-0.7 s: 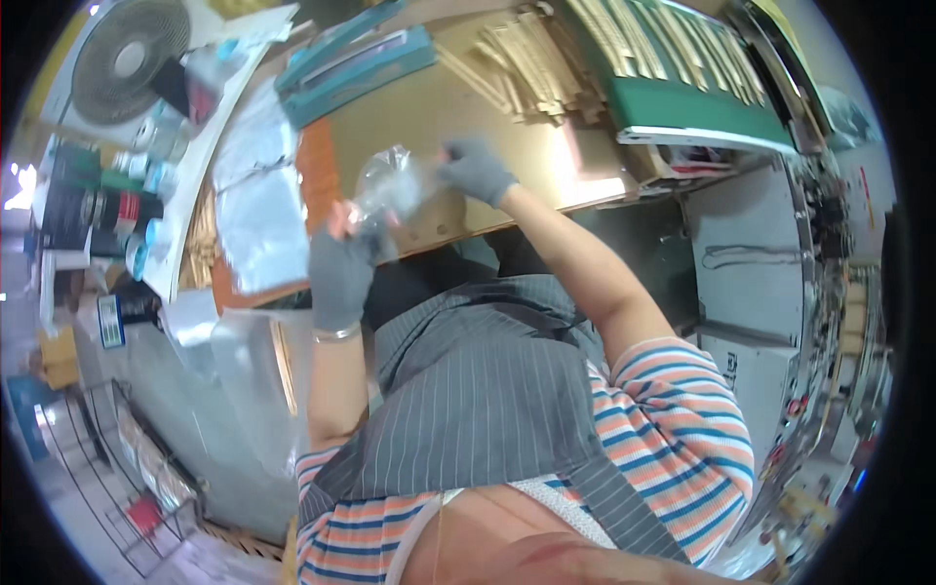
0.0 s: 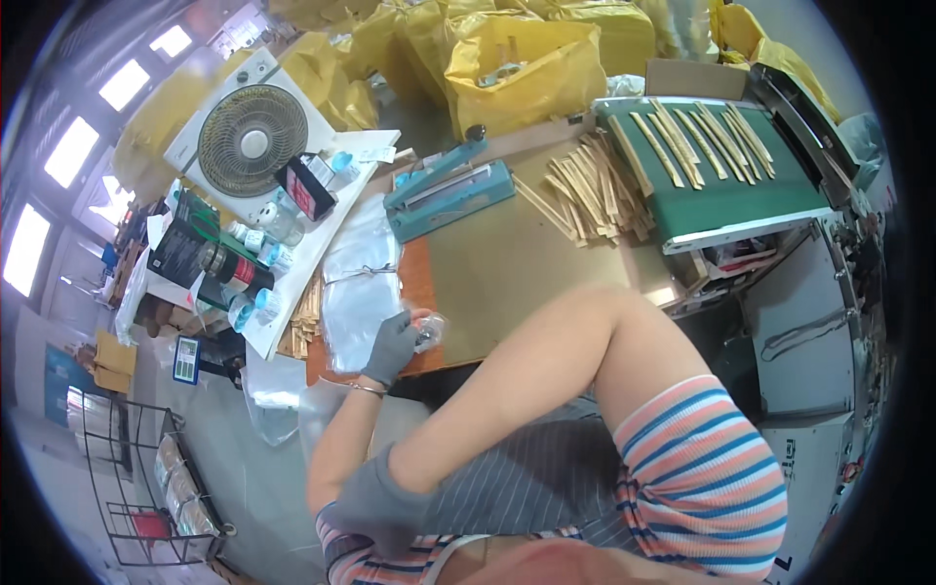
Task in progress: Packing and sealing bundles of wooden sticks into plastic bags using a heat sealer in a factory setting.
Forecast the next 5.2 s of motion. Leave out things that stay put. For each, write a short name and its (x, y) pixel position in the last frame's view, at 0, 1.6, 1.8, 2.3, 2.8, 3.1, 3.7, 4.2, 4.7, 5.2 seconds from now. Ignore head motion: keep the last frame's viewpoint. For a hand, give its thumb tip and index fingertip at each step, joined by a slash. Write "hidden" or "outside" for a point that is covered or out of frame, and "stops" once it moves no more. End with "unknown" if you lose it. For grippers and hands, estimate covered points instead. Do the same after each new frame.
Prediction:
clear plastic bag: (426, 331) (491, 205) (491, 205) (491, 205) (491, 205) (505, 242) (533, 321) (527, 247) (531, 220) (485, 251)
large bundle of wrapped wooden sticks: (592, 190) (566, 209) (573, 211) (529, 204) (526, 275) (555, 357) (563, 347) (558, 259) (525, 231) (473, 249)
small bunch of wrapped wooden sticks: (702, 142) (604, 140) (604, 156) hidden hidden hidden hidden hidden hidden hidden
left hand: (416, 322)/(426, 314) (558, 213)/(519, 204) (556, 198)/(526, 204) (544, 229)/(521, 200) (530, 309)/(521, 265) (499, 306)/(519, 293) (520, 359)/(506, 362) (464, 228)/(461, 230) (482, 189)/(489, 184) (480, 242)/(464, 214)
right hand: (382, 546)/(374, 530) (608, 162)/(630, 155) (584, 172)/(614, 175) (536, 217)/(536, 198) (504, 282)/(510, 223) (505, 286)/(485, 285) (573, 339)/(538, 337) (548, 209)/(548, 201) (582, 174)/(581, 169) (480, 182)/(497, 194)

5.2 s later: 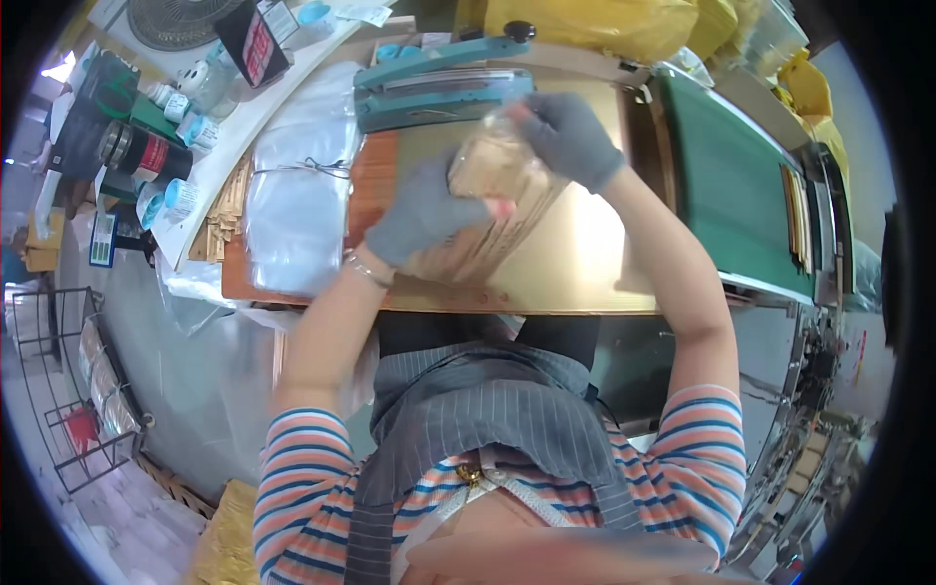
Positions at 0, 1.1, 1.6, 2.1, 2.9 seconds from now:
clear plastic bag: (486, 190) (457, 168) (414, 186) (390, 208) (390, 208)
large bundle of wrapped wooden sticks: (483, 200) (459, 172) (415, 193) (390, 213) (390, 213)
left hand: (490, 186)/(476, 135) (437, 122)/(436, 124) (397, 143)/(388, 140) (281, 37)/(216, 48) (278, 203)/(274, 203)
right hand: (520, 103)/(531, 124) (505, 54)/(512, 58) (521, 195)/(545, 167) (508, 285)/(519, 253) (503, 283)/(517, 250)

